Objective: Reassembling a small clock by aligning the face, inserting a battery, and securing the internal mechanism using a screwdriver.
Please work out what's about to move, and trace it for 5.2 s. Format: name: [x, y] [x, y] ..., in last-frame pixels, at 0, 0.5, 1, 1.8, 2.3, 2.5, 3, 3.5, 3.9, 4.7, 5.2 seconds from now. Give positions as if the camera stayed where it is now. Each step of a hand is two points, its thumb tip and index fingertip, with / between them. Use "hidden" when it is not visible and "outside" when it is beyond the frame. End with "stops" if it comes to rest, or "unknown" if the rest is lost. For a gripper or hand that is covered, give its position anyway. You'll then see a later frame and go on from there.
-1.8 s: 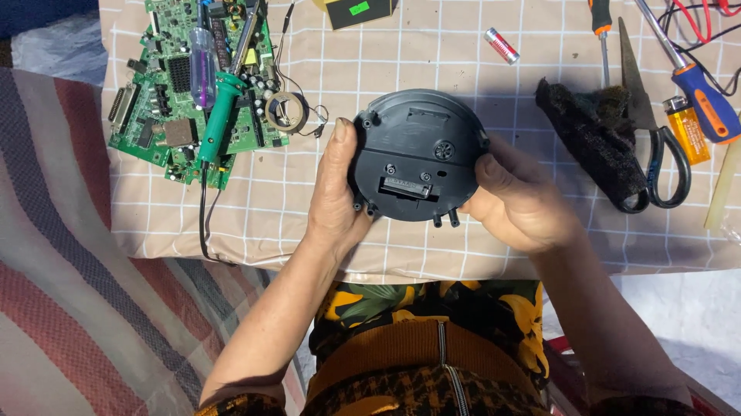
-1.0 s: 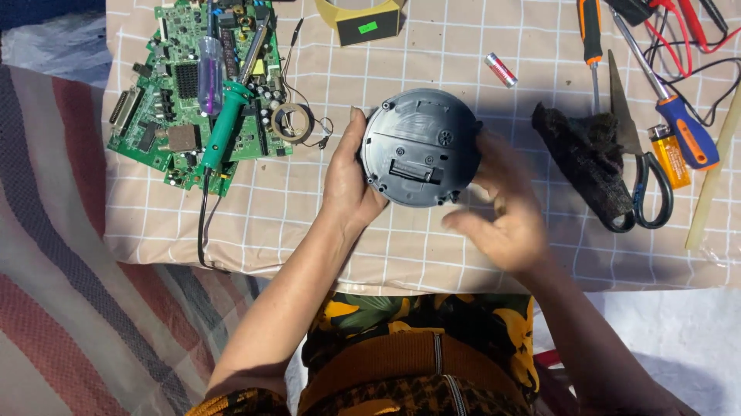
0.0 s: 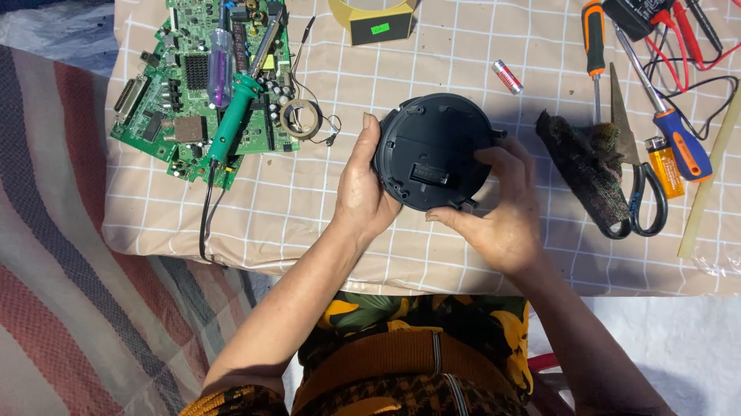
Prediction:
round black clock body: [435, 151] [433, 148] [427, 151] [431, 143] [423, 129] [427, 133] [427, 134] [437, 132] [439, 129] [438, 56] [440, 59]
left hand: [369, 120]/[405, 115] [370, 120]/[405, 109] [382, 127]/[404, 115] [373, 120]/[421, 123] [353, 115]/[397, 109] [356, 116]/[397, 110] [357, 120]/[397, 110] [361, 122]/[401, 111] [366, 118]/[404, 107] [376, 32]/[398, 34] [378, 51]/[392, 48]
right hand: [431, 214]/[484, 153] [429, 209]/[479, 156] [422, 199]/[448, 160] [419, 194]/[448, 156] [442, 200]/[483, 154] [445, 203]/[482, 153] [441, 194]/[463, 184] [450, 193]/[475, 184] [455, 189]/[479, 182] [488, 56]/[510, 28] [497, 28]/[503, 14]

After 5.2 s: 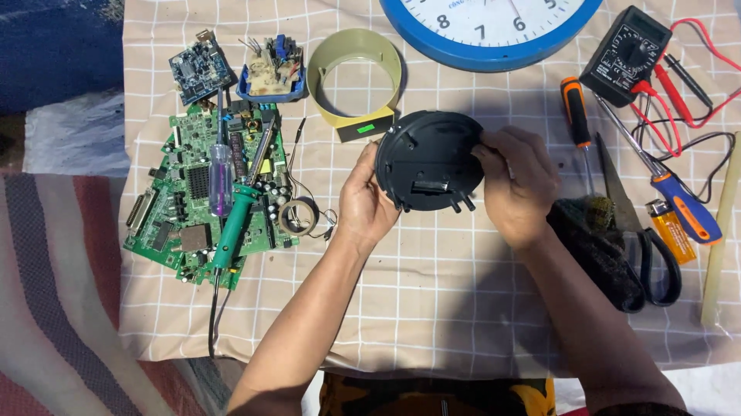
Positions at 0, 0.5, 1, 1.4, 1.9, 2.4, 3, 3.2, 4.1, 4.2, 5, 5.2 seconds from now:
left hand: [371, 148]/[385, 145] [380, 156]/[388, 163] [374, 153]/[381, 156] [376, 152]/[383, 156] [377, 150]/[388, 151] [374, 149]/[394, 147] [372, 150]/[396, 147] [368, 148]/[404, 142] [401, 160]/[408, 149] [397, 158]/[413, 148] [375, 148]/[409, 149] [375, 147]/[404, 151]
right hand: [482, 141]/[486, 131] [487, 143]/[490, 135] [495, 133]/[498, 128] [489, 137]/[491, 131] [484, 138]/[486, 133] [482, 145]/[484, 140] [474, 154]/[486, 129] [471, 153]/[486, 129] [471, 156]/[487, 158] [477, 154]/[488, 153] [481, 154]/[487, 149] [480, 155]/[484, 149]

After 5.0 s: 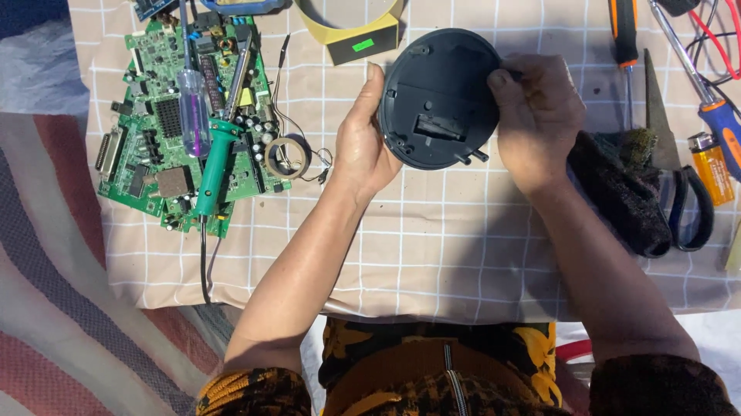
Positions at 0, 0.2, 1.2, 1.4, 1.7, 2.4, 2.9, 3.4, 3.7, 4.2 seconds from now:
round black clock body: [441, 99] [438, 99] [441, 69] [443, 67] [441, 71] [450, 72] [448, 74] [451, 69] [455, 64] [439, 65]
left hand: [373, 69]/[414, 70] [373, 68]/[408, 72] [348, 63]/[424, 61] [352, 67]/[427, 69] [358, 67]/[428, 72] [377, 74]/[438, 62] [376, 79]/[425, 67] [377, 82]/[420, 62] [377, 85]/[423, 65] [359, 74]/[414, 49]
right hand: [501, 76]/[508, 69] [500, 77]/[505, 69] [515, 65]/[521, 84] [515, 62]/[522, 82] [508, 61]/[517, 83] [520, 62]/[528, 77] [518, 69]/[529, 72] [526, 67]/[537, 82] [529, 62]/[538, 75] [504, 71]/[513, 77]

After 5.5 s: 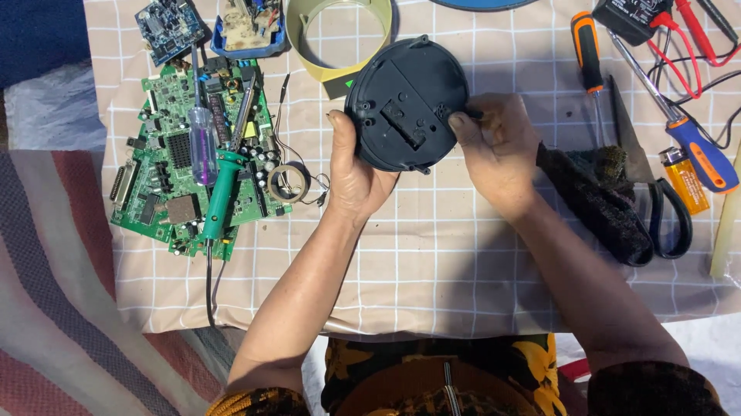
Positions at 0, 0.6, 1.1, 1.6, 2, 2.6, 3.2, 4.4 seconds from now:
left hand: [332, 108]/[386, 82] [326, 103]/[379, 80] [352, 118]/[384, 89] [344, 116]/[381, 86] [331, 113]/[392, 87] [335, 101]/[385, 90] [330, 101]/[374, 82] [400, 120]/[379, 104]
right hand: [458, 114]/[471, 109] [461, 116]/[472, 114] [461, 114]/[475, 114] [462, 114]/[473, 115] [474, 111]/[485, 111] [477, 111]/[489, 118] [463, 116]/[473, 119] [455, 115]/[466, 120]

